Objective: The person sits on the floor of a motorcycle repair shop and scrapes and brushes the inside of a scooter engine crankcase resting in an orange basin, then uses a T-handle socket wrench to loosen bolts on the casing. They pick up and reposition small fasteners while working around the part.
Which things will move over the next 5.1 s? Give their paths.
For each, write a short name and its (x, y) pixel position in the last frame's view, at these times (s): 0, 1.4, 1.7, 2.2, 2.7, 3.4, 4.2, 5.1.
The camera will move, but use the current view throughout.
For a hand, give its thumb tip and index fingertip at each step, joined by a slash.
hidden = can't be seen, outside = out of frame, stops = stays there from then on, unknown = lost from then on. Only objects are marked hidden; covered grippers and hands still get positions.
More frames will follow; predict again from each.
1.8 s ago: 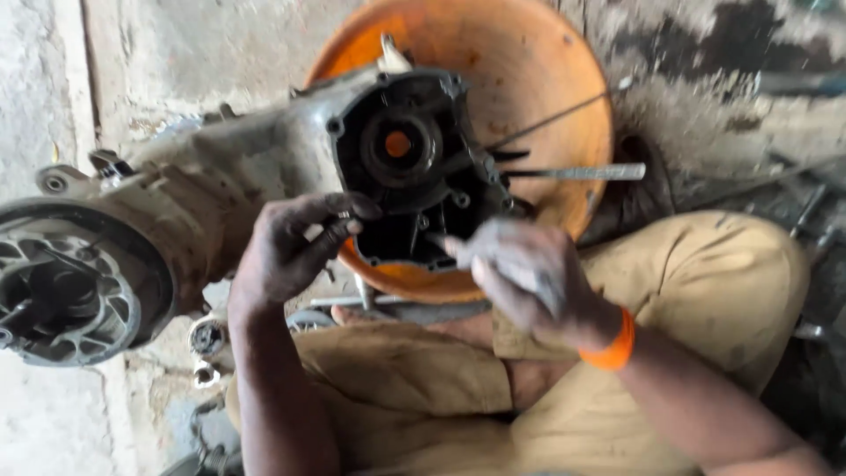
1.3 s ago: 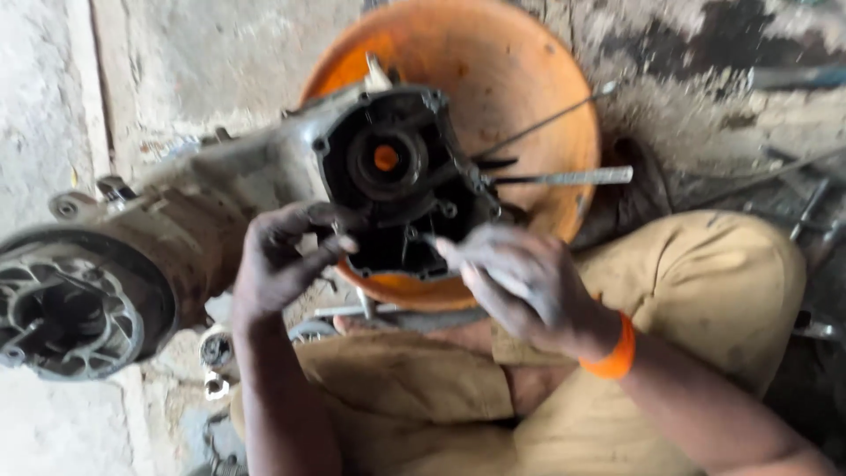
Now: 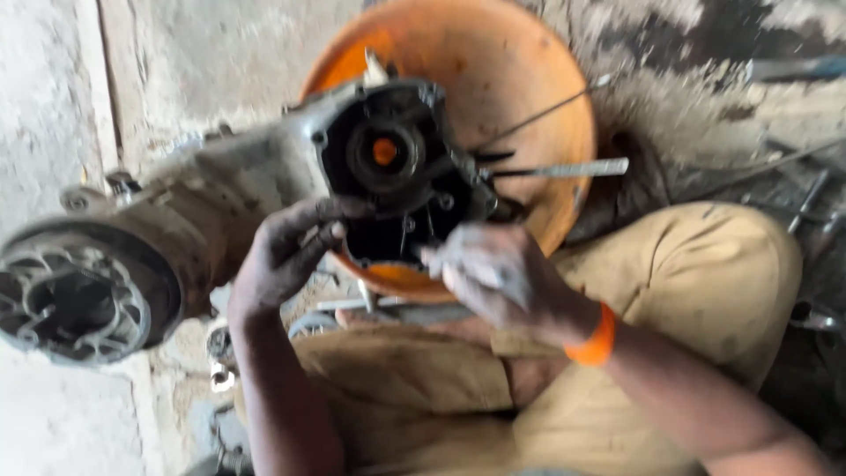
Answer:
pen-shaped metal scraper: (473, 271) (482, 258) (485, 254) (470, 248) (468, 241) (471, 235) (449, 267) (422, 283)
scooter engine crankcase: (231, 198) (225, 196) (221, 206) (214, 201) (209, 215) (213, 215) (225, 216) (259, 208)
right hand: (447, 269)/(437, 266) (459, 256)/(448, 249) (465, 249)/(451, 248) (446, 248)/(435, 235) (449, 231)/(442, 222) (453, 228)/(440, 221) (437, 263)/(428, 259) (418, 278)/(410, 263)

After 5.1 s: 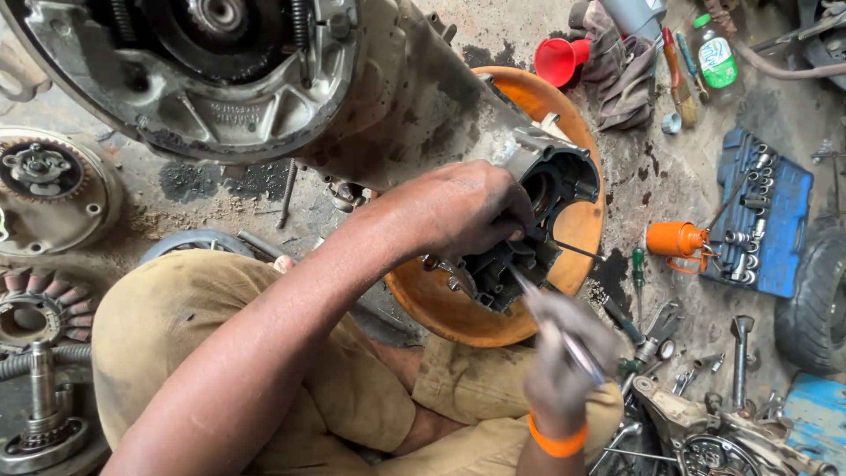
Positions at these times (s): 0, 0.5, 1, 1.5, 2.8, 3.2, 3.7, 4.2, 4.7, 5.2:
pen-shaped metal scraper: (560, 331) (564, 324) (553, 325) (552, 323) (563, 351) (552, 322) (551, 301) (645, 290) (662, 302) (547, 269)
left hand: (507, 236)/(525, 230) (517, 237)/(513, 226) (513, 238)/(529, 232) (516, 240)/(533, 232) (513, 236)/(524, 225) (511, 254)/(528, 223) (512, 245)/(523, 233) (509, 231)/(524, 226) (508, 241)/(512, 207) (505, 235)/(500, 213)
right hand: (549, 322)/(566, 311) (540, 299)/(556, 297) (531, 303)/(553, 301) (530, 301)/(551, 301) (554, 329)/(584, 333) (536, 296)/(554, 294) (544, 288)/(547, 284) (645, 284)/(659, 277) (695, 299)/(709, 302) (634, 275)/(644, 275)

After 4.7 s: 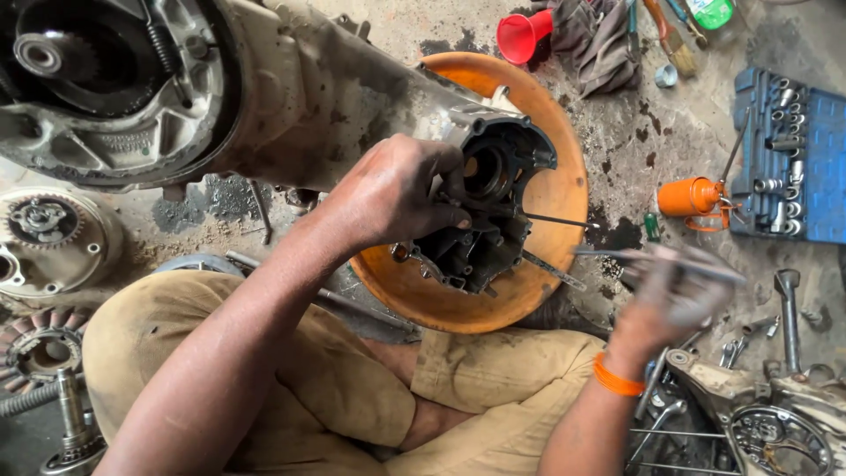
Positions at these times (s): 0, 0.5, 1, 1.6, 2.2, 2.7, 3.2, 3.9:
pen-shaped metal scraper: (661, 262) (551, 253) stops
scooter engine crankcase: (337, 116) (340, 107) (350, 99) (340, 96) (332, 97) (346, 95) (334, 105) (328, 112)
left hand: (456, 221)/(454, 186) (459, 216)/(452, 196) (461, 208)/(473, 185) (471, 213)/(481, 198) (466, 220)/(468, 198) (469, 227)/(479, 205) (462, 226)/(470, 214) (466, 236)/(467, 210)
right hand: (683, 252)/(698, 252) (620, 238)/(630, 236) (564, 238)/(571, 232) (498, 297)/(496, 263) (466, 309)/(467, 283) (557, 273)/(547, 277) (502, 282)/(517, 261) (501, 277)/(509, 262)

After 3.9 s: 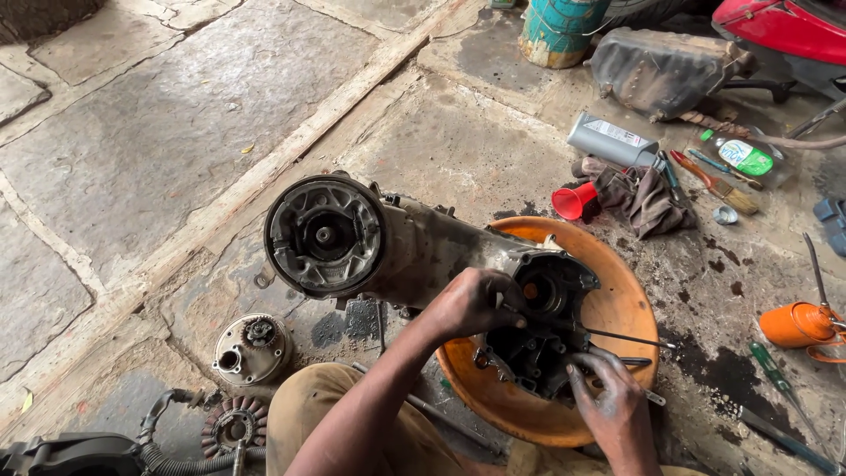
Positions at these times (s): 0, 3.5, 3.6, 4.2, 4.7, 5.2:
scooter engine crankcase: (423, 254) (519, 248) (519, 263) (401, 257) (381, 266) (380, 274)
left hand: (519, 326)/(518, 307) (477, 271)/(477, 254) (484, 280)/(482, 267) (487, 319)/(495, 301) (473, 328)/(481, 303) (480, 334)/(487, 308)
right hand: (573, 375)/(579, 362) outside outside outside unknown

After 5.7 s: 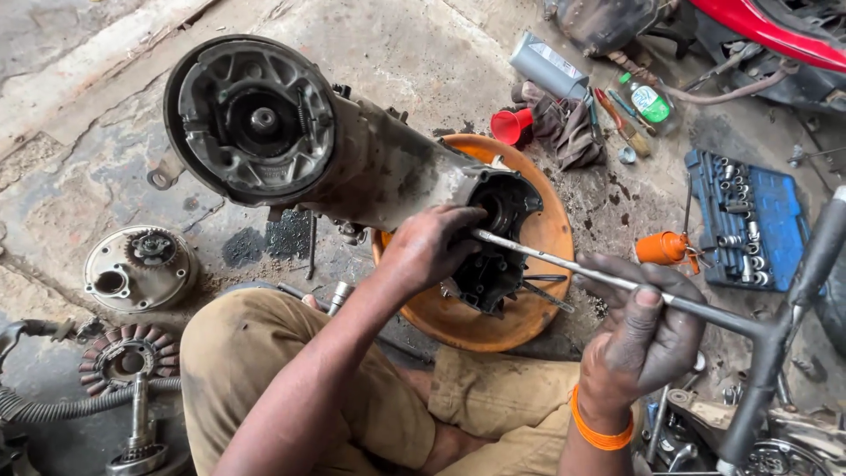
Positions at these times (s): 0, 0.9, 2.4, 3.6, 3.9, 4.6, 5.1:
T-handle socket wrench: (661, 299) (652, 272) (636, 257) (652, 293) (661, 297) (662, 289) (649, 299)
scooter engine crankcase: (370, 165) (372, 169) (384, 170) (394, 171) stops
left hand: (472, 248)/(482, 211) (473, 242)/(476, 223) (469, 243)/(471, 217) (554, 283)/(560, 263) (552, 281)/(564, 262) (541, 279)/(575, 248) (540, 282)/(566, 250)
right hand: (655, 288)/(649, 268) (652, 267)/(742, 233) (680, 274)/(685, 251) (663, 292)/(686, 285) (677, 314)/(688, 289) (669, 309)/(690, 275) (643, 302)/(689, 291)

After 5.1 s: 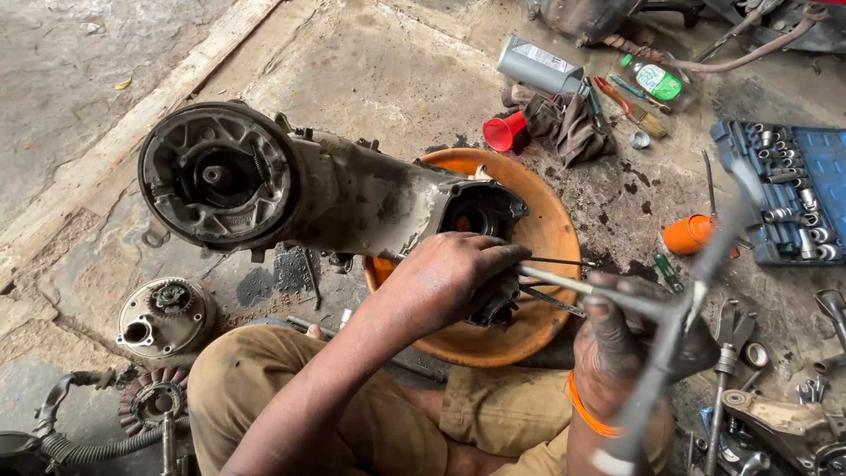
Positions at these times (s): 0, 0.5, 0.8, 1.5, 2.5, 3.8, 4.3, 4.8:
T-handle socket wrench: (598, 292) (589, 284) (588, 269) (587, 278) (585, 280) (570, 262) (563, 262) (569, 291)
left hand: (501, 286)/(524, 250) (504, 281)/(521, 244) (502, 278)/(523, 231) (507, 278)/(531, 242) (504, 278)/(524, 232) (497, 274)/(522, 234) (508, 273)/(530, 242) (500, 273)/(516, 246)
right hand: (608, 296)/(654, 278) (600, 295)/(621, 271) (600, 292)/(621, 259) (597, 281)/(613, 264) (585, 295)/(604, 259) (610, 260)/(601, 258) unknown

